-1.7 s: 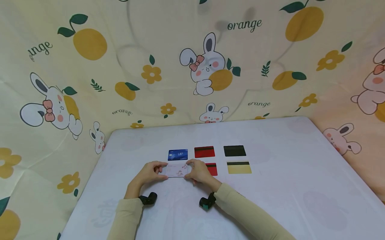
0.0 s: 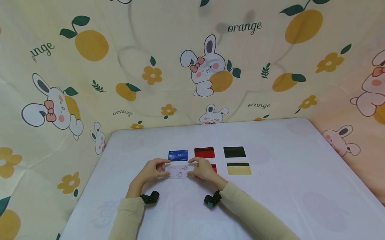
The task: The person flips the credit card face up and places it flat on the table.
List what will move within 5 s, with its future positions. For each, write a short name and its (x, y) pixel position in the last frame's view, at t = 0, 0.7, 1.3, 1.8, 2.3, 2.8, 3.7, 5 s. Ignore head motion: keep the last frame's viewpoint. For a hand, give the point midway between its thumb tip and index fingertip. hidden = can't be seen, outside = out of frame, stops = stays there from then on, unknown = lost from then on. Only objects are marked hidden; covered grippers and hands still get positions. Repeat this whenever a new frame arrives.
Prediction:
left hand: (174, 168) (188, 161) (196, 157) (199, 155) (201, 153) (201, 153) (201, 153) (203, 150)
right hand: (191, 168) (201, 162) (211, 157) (215, 153) (216, 151) stops

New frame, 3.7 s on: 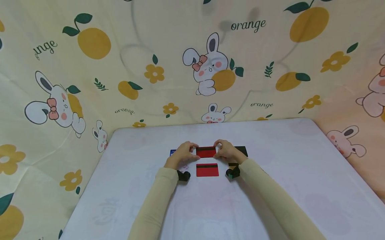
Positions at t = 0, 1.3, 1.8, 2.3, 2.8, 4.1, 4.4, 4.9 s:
left hand: (203, 152) (205, 149) (205, 149) (205, 148) (206, 148) (214, 148) stops

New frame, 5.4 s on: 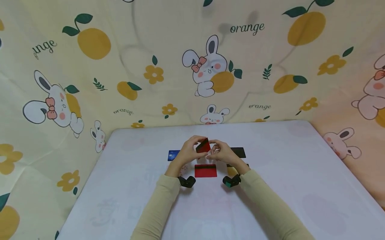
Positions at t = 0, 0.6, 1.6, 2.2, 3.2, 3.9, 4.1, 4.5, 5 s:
left hand: (210, 146) (211, 144) (210, 143) (210, 142) (207, 141) (206, 142) (205, 143) (204, 145) (202, 148)

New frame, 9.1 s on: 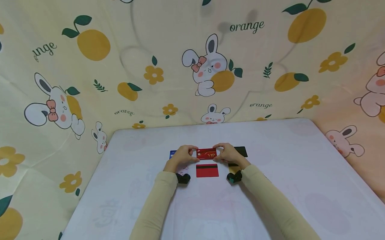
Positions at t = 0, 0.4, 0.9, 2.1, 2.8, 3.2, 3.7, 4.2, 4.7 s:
left hand: (203, 154) (203, 154) (203, 154) (203, 165) (203, 170) stops
right hand: (216, 153) (217, 153) (217, 153) (220, 165) (219, 169) stops

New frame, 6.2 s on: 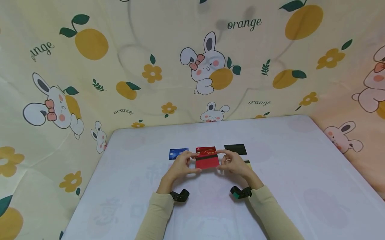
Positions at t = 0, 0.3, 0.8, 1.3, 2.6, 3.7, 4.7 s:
left hand: (204, 163) (205, 163) (206, 163) (208, 161) (215, 160) (214, 157) (215, 156)
right hand: (219, 160) (219, 158) (220, 158) (218, 158) (215, 161) (214, 163) (212, 166)

